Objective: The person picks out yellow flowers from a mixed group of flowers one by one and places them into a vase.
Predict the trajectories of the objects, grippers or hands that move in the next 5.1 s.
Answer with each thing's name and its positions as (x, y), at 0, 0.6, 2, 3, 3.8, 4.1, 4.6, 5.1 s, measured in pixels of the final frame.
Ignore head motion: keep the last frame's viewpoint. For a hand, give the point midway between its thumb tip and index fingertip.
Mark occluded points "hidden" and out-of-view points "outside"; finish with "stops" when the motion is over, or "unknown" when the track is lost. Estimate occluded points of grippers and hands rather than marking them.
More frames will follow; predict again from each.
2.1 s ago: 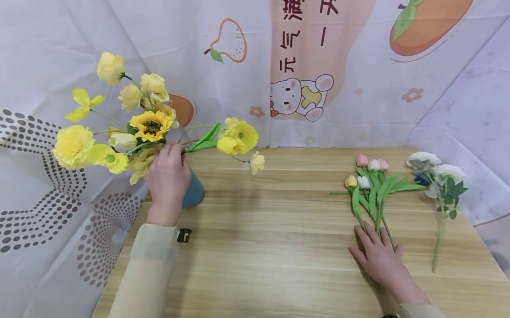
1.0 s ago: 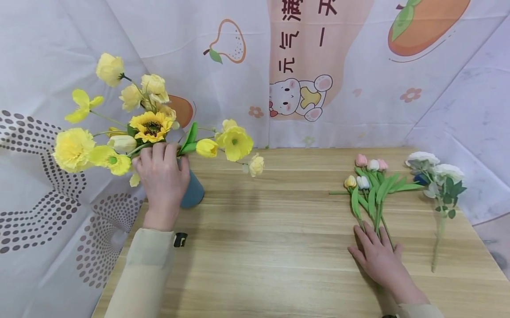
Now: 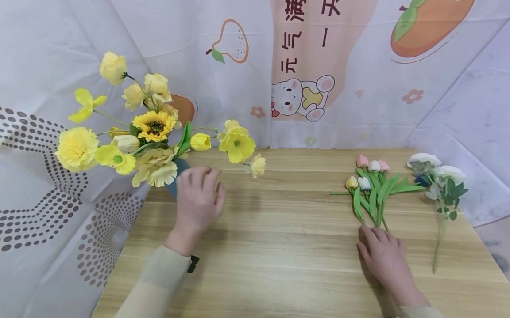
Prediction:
pale yellow tulip: (359, 214) (353, 219) (342, 221) (342, 221) (322, 219) (308, 213) stops
left hand: (220, 177) (248, 216) (296, 234) (331, 275) (309, 254) (291, 242) (291, 227) (309, 218)

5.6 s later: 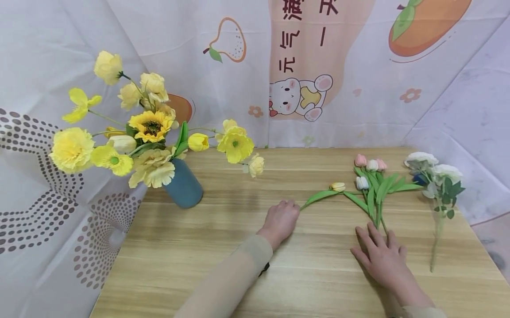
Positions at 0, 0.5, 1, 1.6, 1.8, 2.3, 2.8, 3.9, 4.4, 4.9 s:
pale yellow tulip: (301, 208) (286, 192) (249, 166) (243, 143) (243, 144) (233, 135) (215, 130) (215, 133) (224, 123) (219, 127)
left hand: (298, 213) (276, 198) (238, 167) (214, 152) (212, 154) (187, 155) (178, 163) (179, 160) (182, 148) (182, 159)

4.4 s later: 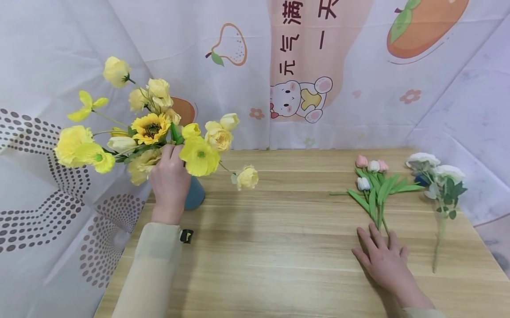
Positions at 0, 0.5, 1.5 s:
pale yellow tulip: (226, 125) (221, 129) (210, 121)
left hand: (184, 149) (185, 160) (182, 155)

